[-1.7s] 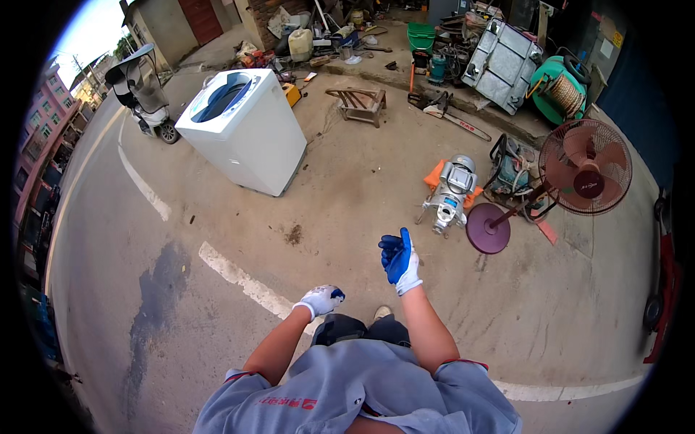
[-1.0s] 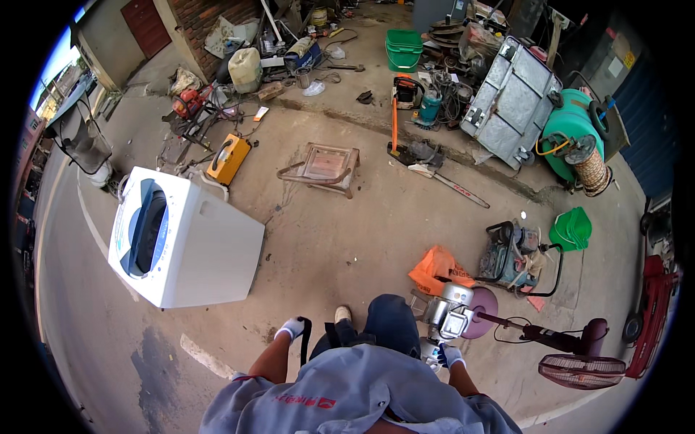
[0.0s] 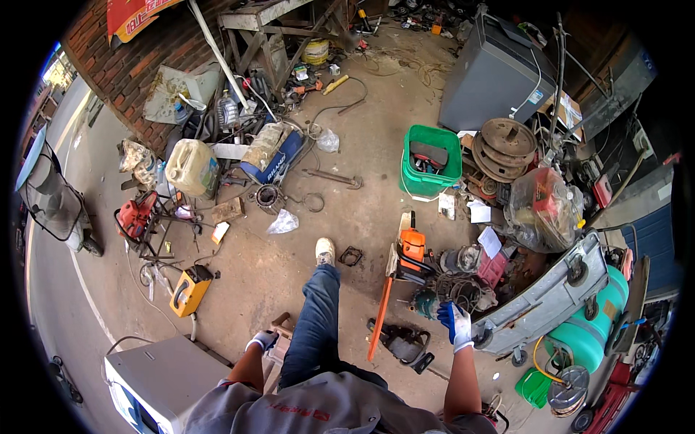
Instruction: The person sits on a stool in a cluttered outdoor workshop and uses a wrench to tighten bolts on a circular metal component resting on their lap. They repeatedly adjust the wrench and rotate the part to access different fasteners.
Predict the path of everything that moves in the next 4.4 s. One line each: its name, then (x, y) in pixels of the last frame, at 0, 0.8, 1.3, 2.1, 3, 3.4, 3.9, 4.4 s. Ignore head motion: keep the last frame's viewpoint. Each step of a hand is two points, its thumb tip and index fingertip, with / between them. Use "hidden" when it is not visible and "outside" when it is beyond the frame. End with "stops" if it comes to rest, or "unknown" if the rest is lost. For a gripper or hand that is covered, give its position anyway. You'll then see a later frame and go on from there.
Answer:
black zippered tool pouch: (428, 153) (428, 153) (428, 153) (428, 153) (428, 153) (430, 158) (445, 197) (450, 202)
left hand: (285, 333)/(284, 337) (275, 266)/(281, 271) (266, 267)/(272, 272) (235, 204)/(239, 209) (198, 272)/(202, 288) (291, 191)/(290, 200) (421, 169)/(420, 164) (415, 172)/(413, 173)
right hand: (457, 306)/(448, 306) (458, 202)/(460, 210) (434, 172)/(433, 181) (404, 289)/(398, 295) (421, 174)/(418, 183) (431, 168)/(425, 167) (445, 219)/(442, 221) (445, 226)/(444, 229)

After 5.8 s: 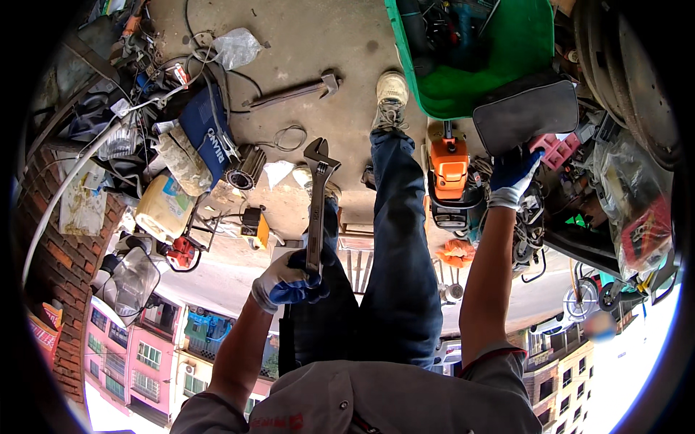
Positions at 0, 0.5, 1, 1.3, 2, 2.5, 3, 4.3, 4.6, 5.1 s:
small wooden chair: (356, 250) (356, 250) (356, 250) (356, 250) (356, 250) (358, 239) (354, 234) (381, 315) (397, 325) (517, 162)
silver adjustable wrench: (317, 206) (358, 221) (390, 239) (374, 245) (377, 238) (383, 240) (375, 224) (397, 294) (391, 267) (331, 69)
finned cylindrical motor housing: (247, 167) (247, 167) (247, 167) (247, 167) (247, 167) (244, 169) (248, 169) (217, 212) (184, 195) (168, 159)
metal welding clamp with cable: (230, 152) (230, 152) (230, 152) (230, 152) (228, 135) (268, 116) stops
left hand: (307, 279)/(327, 259) (334, 275)/(339, 252) (249, 202)/(241, 192) (248, 182)/(240, 177) (213, 103)/(197, 107) (223, 171)/(226, 172) (234, 164)/(228, 162) (214, 216)/(213, 205) (172, 197)/(177, 183) (156, 168)/(169, 154)
right hand: (540, 152)/(522, 135) (349, 196)/(334, 193) (382, 239)/(384, 246) (368, 245)/(371, 253) (372, 242)/(372, 249) (378, 240)/(389, 244) (367, 227)/(377, 229) (385, 309)/(401, 301) (405, 318)/(427, 310) (462, 260)/(499, 220)

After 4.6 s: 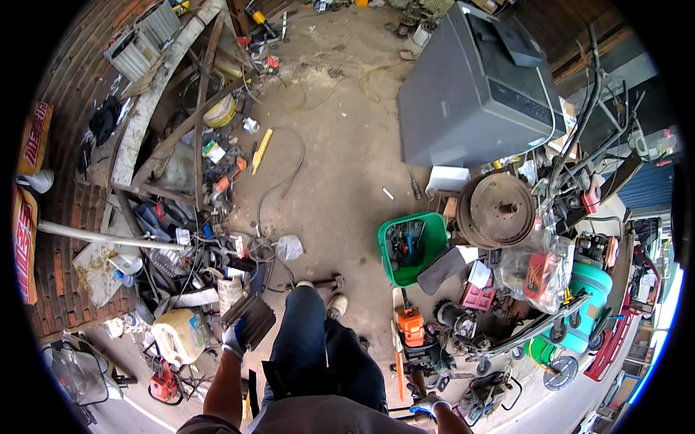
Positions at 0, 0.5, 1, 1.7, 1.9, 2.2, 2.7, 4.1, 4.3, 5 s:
small wooden chair: (404, 412) (431, 278) (371, 133) (350, 76) (356, 81) (347, 69) (373, 130) (351, 155) stops
silver adjustable wrench: (389, 376) (374, 261) (350, 118) (313, 97) hidden hidden hidden hidden (266, 172) (290, 219)
finned cylindrical motor housing: (250, 320) (242, 293) (238, 263) (307, 234) (320, 219) (324, 211) (327, 234) (316, 234) (314, 233) (321, 235)
left hand: (238, 318)/(240, 312) (231, 295)/(240, 291) (224, 270)/(232, 268) (293, 240)/(296, 240) (304, 222)/(310, 224) (313, 213)/(316, 213) (317, 227)/(323, 233) (320, 241)/(337, 250) (320, 237)/(336, 249) (327, 242)/(330, 255)
right hand: (408, 409)/(422, 406) (424, 314)/(435, 305) (356, 130)/(368, 123) (321, 92)/(322, 88) (326, 102)/(329, 99) (340, 115)/(341, 113) (322, 87)/(320, 85) (275, 144)/(274, 143) (273, 170)/(275, 169) (294, 218)/(293, 218)

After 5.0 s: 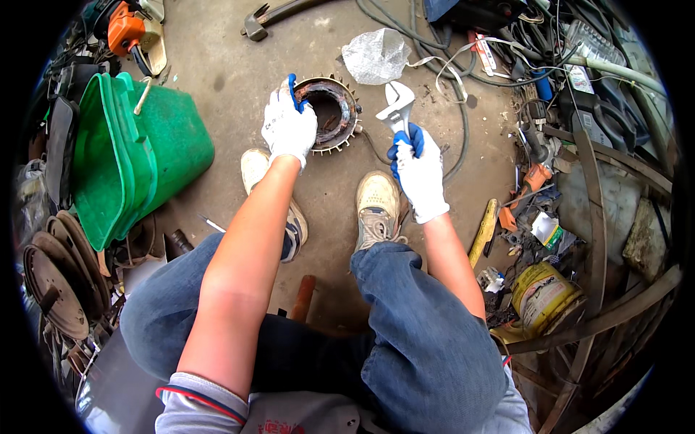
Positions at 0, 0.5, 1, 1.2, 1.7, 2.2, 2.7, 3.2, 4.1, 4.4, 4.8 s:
silver adjustable wrench: (403, 136) (399, 155) (374, 165) (394, 142) (408, 146) (408, 144) (405, 145) (382, 159) (376, 156) (376, 156) (374, 147)
right hand: (396, 139)/(396, 138) (395, 149)/(391, 141) (378, 171)/(378, 155) (398, 155)/(397, 135) (407, 156)/(393, 133) (404, 154)/(395, 139) (402, 144)/(396, 143) (368, 131)/(367, 161) (364, 131)/(365, 157) stops

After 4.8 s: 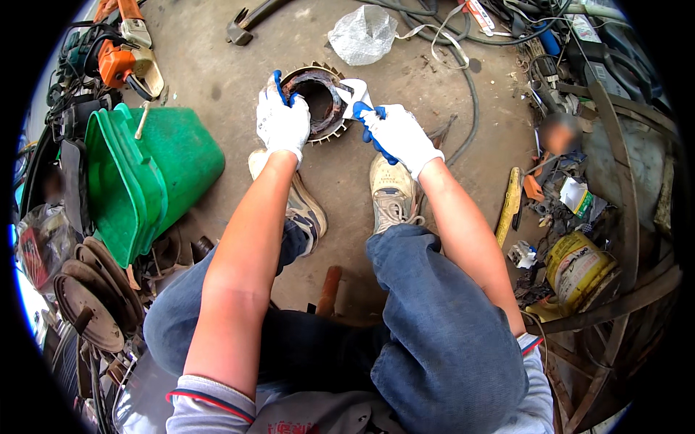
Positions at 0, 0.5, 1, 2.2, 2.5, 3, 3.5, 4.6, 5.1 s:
silver adjustable wrench: (376, 128) (379, 148) (385, 138) (385, 161) (381, 155) (384, 150) (370, 161) (384, 121) (395, 122)
finned cylindrical motor housing: (314, 103) (316, 100) (310, 101) (311, 107) (311, 106) (311, 106) (310, 107) (328, 127) (328, 126)
left hand: (297, 97)/(276, 72) (322, 115)/(296, 85) (353, 126)/(332, 113) (347, 140)/(329, 124) (348, 138)/(329, 124) (347, 139)/(331, 124) (347, 143)/(327, 121) (367, 158)/(343, 141) (357, 160)/(341, 141)
right hand: (362, 115)/(372, 136) (359, 118)/(362, 138) (361, 118)/(367, 138) (377, 147)/(372, 161) (368, 143)/(368, 161) (368, 144)/(373, 156) (360, 140)/(352, 163) (365, 115)/(385, 132) (416, 138)/(431, 157)

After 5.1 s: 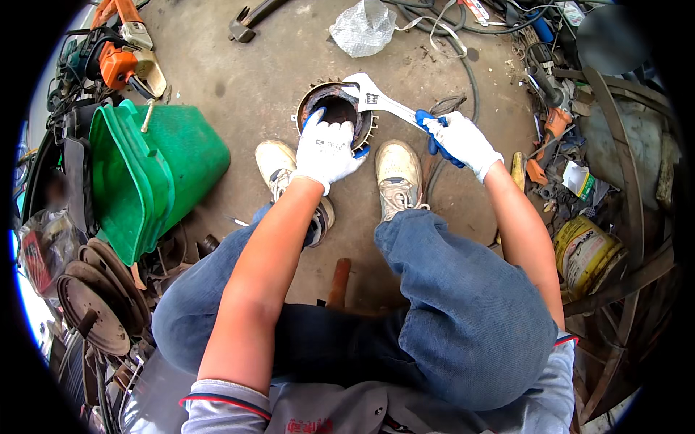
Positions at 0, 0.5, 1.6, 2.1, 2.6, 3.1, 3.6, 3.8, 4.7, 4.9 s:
silver adjustable wrench: (400, 111) (396, 118) (405, 92) (400, 105) (400, 103) (405, 86) (397, 110) (396, 111) (403, 100) (398, 107)
left hand: (364, 149)/(347, 131) (366, 153)/(348, 131) (379, 143)/(354, 127) stops
right hand: (421, 125)/(436, 144) (416, 130)/(426, 159) (444, 98)/(448, 94) (426, 129)/(438, 130) (434, 122)/(443, 121) (445, 87)/(449, 86) (425, 136)/(434, 137) (424, 137)/(434, 138) (437, 116)/(444, 113) (427, 133)/(435, 133)

